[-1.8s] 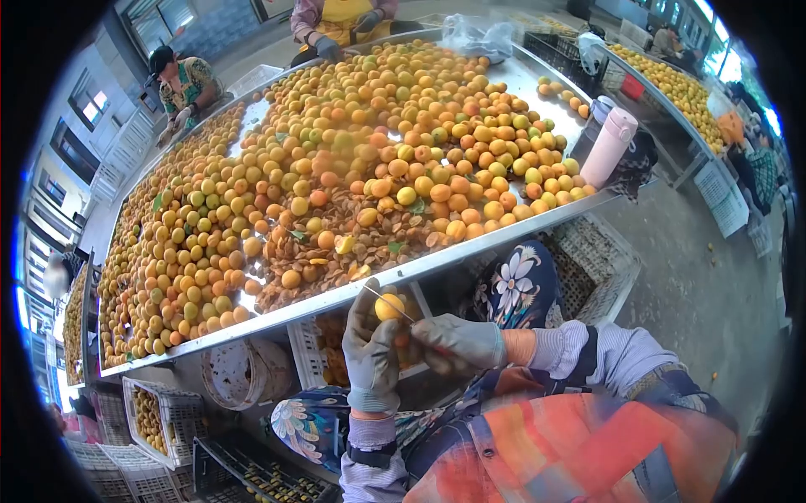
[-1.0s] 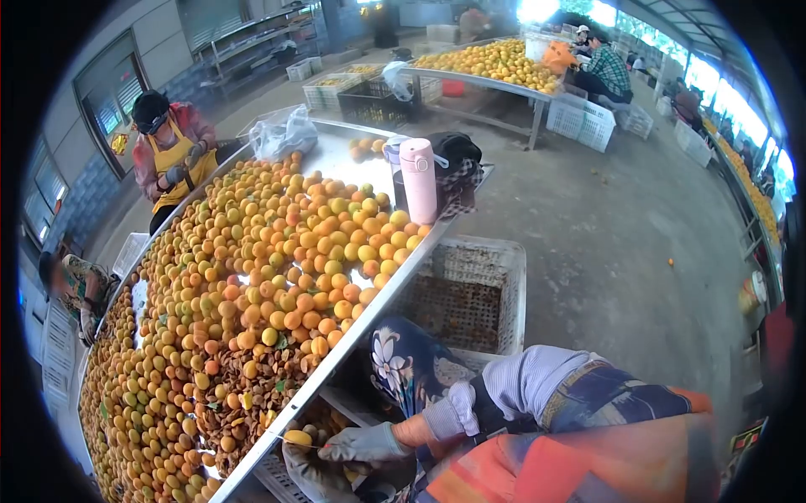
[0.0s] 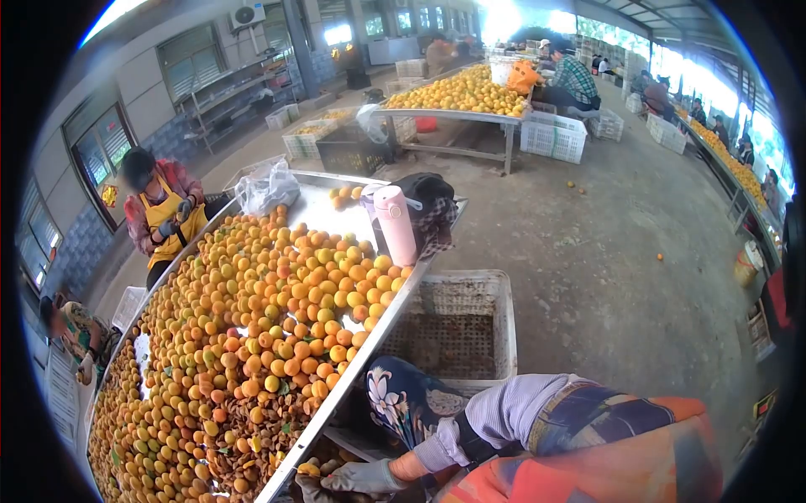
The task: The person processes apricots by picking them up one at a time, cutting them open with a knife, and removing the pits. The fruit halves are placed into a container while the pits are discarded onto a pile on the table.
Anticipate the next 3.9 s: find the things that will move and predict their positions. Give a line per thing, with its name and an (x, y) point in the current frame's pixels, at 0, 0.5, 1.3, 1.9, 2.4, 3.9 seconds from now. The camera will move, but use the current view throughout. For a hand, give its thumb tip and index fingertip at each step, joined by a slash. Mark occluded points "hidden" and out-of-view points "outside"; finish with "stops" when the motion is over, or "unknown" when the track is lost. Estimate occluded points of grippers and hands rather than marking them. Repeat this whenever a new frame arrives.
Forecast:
red-handled curved knife: hidden hidden (298, 465) (285, 472) (266, 455) (275, 354)
yellow apricot: (309, 470) (308, 471) (308, 490) outside outside (274, 446)
left hand: (306, 472)/(318, 463) (294, 475)/(313, 462) (314, 491)/(302, 479) outside outside/(320, 497) (256, 436)/(272, 434)
right hand: (323, 480)/(326, 487) (322, 482)/(341, 496) (291, 474)/(299, 480) (286, 488)/(295, 488) (270, 486)/(269, 491) (256, 360)/(257, 375)

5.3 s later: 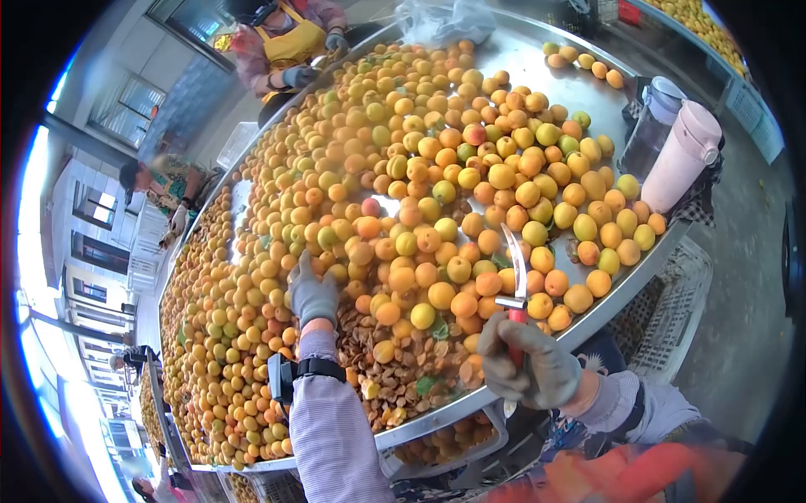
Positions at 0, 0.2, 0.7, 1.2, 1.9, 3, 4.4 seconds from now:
red-handled curved knife: (518, 302) (517, 298) (488, 339) (450, 474) outside (469, 496) outside
orange apricot: hidden hidden (384, 313) (411, 469) outside (446, 502) outside
left hand: (327, 275)/(307, 253) (322, 274)/(309, 252) (407, 351)/(389, 316) (421, 489)/(387, 443) outside/(479, 490) outside/(437, 479) outside/(438, 491)
right hand: (507, 323)/(486, 348) (507, 322)/(485, 344) (479, 365)/(461, 380) (448, 494)/(455, 500) outside outside outside

